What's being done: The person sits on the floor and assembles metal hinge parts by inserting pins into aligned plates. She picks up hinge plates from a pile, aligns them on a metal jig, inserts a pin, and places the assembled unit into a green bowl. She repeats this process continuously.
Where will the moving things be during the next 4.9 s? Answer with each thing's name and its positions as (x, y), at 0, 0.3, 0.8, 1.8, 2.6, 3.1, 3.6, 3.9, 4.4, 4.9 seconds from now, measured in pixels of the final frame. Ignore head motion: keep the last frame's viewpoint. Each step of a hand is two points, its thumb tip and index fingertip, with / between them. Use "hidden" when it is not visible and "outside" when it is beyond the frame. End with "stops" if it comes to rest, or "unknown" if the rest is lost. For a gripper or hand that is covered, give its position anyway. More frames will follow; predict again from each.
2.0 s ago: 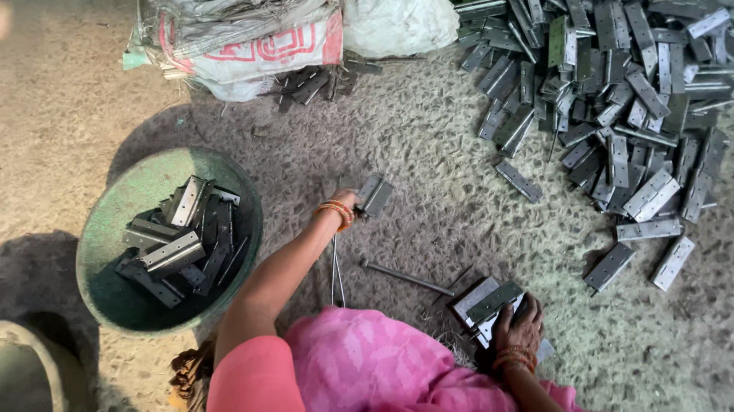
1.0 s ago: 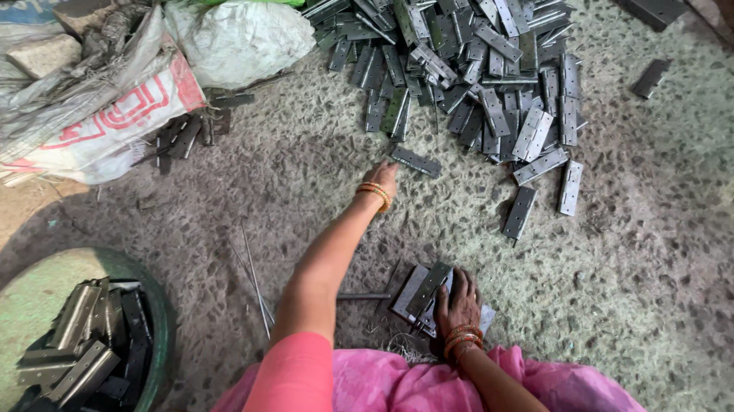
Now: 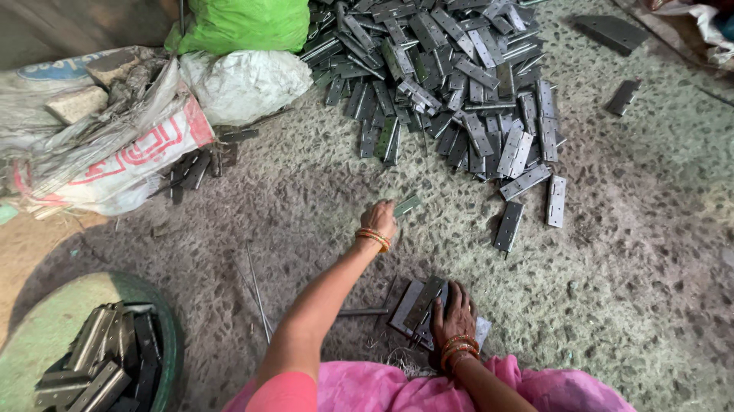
pair of thin metal rods: (259, 298) (259, 298) (259, 298) (259, 298) (259, 298) (259, 298) (259, 298) (259, 298) (265, 226) (448, 171)
green bowl: (87, 347) (87, 347) (87, 347) (77, 369) (122, 336) (105, 316) stops
folded dark metal hinge: (405, 206) (350, 226) (333, 263) hidden hidden hidden hidden hidden hidden hidden
left hand: (390, 218)/(393, 205) (329, 243)/(338, 224) (321, 282)/(325, 260) (165, 321)/(142, 316) (202, 379)/(193, 350) (265, 354)/(263, 328) (276, 336)/(269, 318) (242, 361)/(233, 346) (255, 302)/(240, 271) (406, 212)/(426, 184)

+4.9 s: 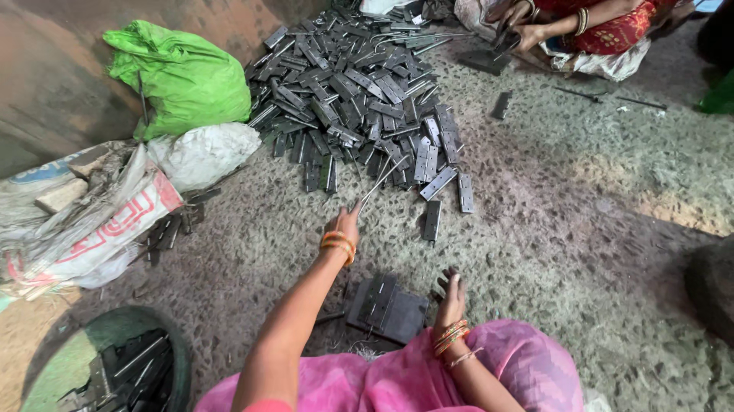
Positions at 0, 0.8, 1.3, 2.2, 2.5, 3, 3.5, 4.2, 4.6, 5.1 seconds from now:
pair of thin metal rods: (375, 188) (403, 176) (312, 259) (348, 226) (338, 232) (422, 174) (290, 243) (365, 177) (284, 244) (415, 223)
silver metal hinge: (438, 183) (442, 180) (442, 188) (418, 201) stops
left hand: (346, 224)/(358, 200) (360, 210)/(381, 190) (279, 305)/(285, 277) (299, 254)/(325, 238) (304, 275)/(316, 249) (389, 189)/(408, 181) (258, 282)/(269, 261) (334, 199)/(350, 189) (255, 286)/(267, 264) (363, 247)/(376, 236)
right hand: (460, 277)/(453, 267) (449, 270)/(438, 264) (445, 271)/(433, 263) (445, 266)/(435, 258) (441, 268)/(432, 259) (443, 264)/(433, 257) (435, 264)/(424, 258) (436, 266)/(426, 262) (438, 266)/(429, 260) (445, 269)/(437, 263)

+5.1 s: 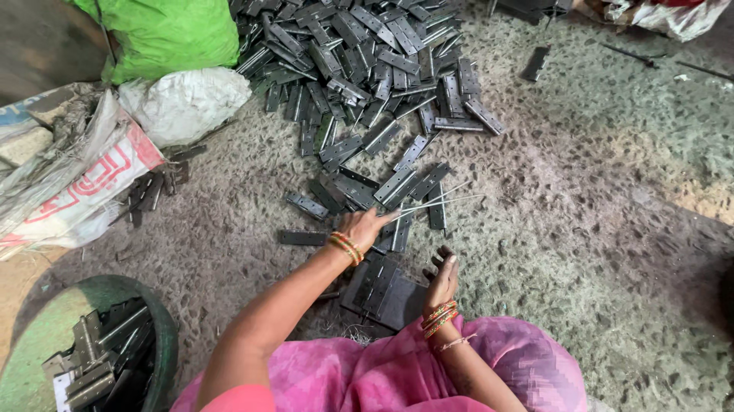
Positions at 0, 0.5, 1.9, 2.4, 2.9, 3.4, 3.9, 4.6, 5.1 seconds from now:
pair of thin metal rods: (427, 204) (288, 243) (279, 152) (329, 52) (325, 159) (286, 93) (319, 94) (285, 201) (331, 105)
left hand: (367, 226)/(382, 213) (242, 279)/(263, 254) (255, 201)/(257, 173) (322, 69)/(322, 80) (296, 206)/(310, 180) (279, 143)/(275, 117) (323, 125)/(320, 107) (264, 265)/(267, 225) (326, 147)/(326, 127)
right hand: (456, 258)/(446, 247) (451, 257)/(439, 246) (442, 259)/(429, 250) (432, 284)/(416, 281) (433, 272)/(418, 266) (429, 280)/(415, 276) (427, 292)/(412, 288) (418, 273)/(406, 268) (420, 275)/(407, 271)

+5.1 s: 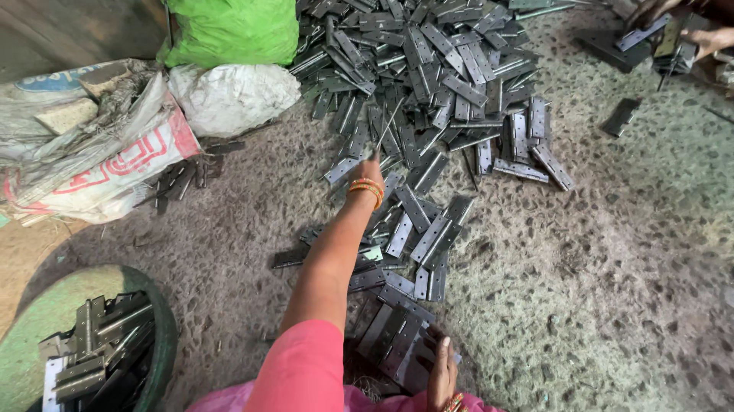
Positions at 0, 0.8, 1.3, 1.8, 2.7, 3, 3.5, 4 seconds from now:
pair of thin metal rods: (384, 129) (273, 216) (343, 114) (285, 239) (375, 151) (372, 220) (364, 201) (406, 220)
left hand: (371, 173)/(374, 151) (242, 279)/(252, 241) (336, 147)/(335, 141) (253, 290)/(269, 256) (374, 187)/(367, 169) (336, 279)/(355, 238) (338, 258)/(348, 219) (379, 273)/(394, 232)
right hand: (451, 339)/(435, 327) (451, 335)/(434, 323) (449, 342)/(434, 331) (448, 333)/(433, 321) (435, 341)/(423, 329) (436, 337)/(422, 324) stops

